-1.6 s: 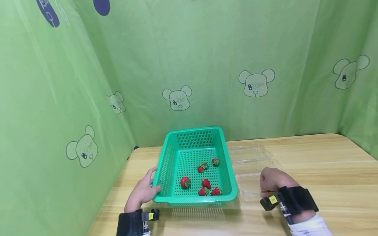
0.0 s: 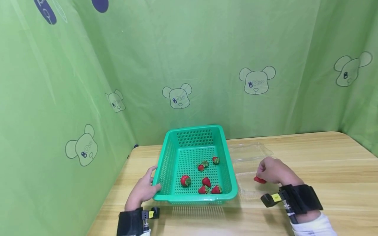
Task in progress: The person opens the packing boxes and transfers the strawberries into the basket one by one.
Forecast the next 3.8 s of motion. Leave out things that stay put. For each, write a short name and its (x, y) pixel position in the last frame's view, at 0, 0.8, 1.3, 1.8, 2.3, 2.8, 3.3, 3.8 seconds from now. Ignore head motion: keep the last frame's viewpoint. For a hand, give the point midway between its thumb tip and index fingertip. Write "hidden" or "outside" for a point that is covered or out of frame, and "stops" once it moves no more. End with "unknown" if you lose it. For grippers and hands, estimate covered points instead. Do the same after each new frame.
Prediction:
red strawberry: (260, 180) (258, 176) (255, 174) (253, 173) (250, 172) (247, 170) (244, 170) (238, 170)
right hand: (268, 176) (265, 172) (262, 170) (260, 169) (257, 168) (254, 166) (251, 166) (245, 166)

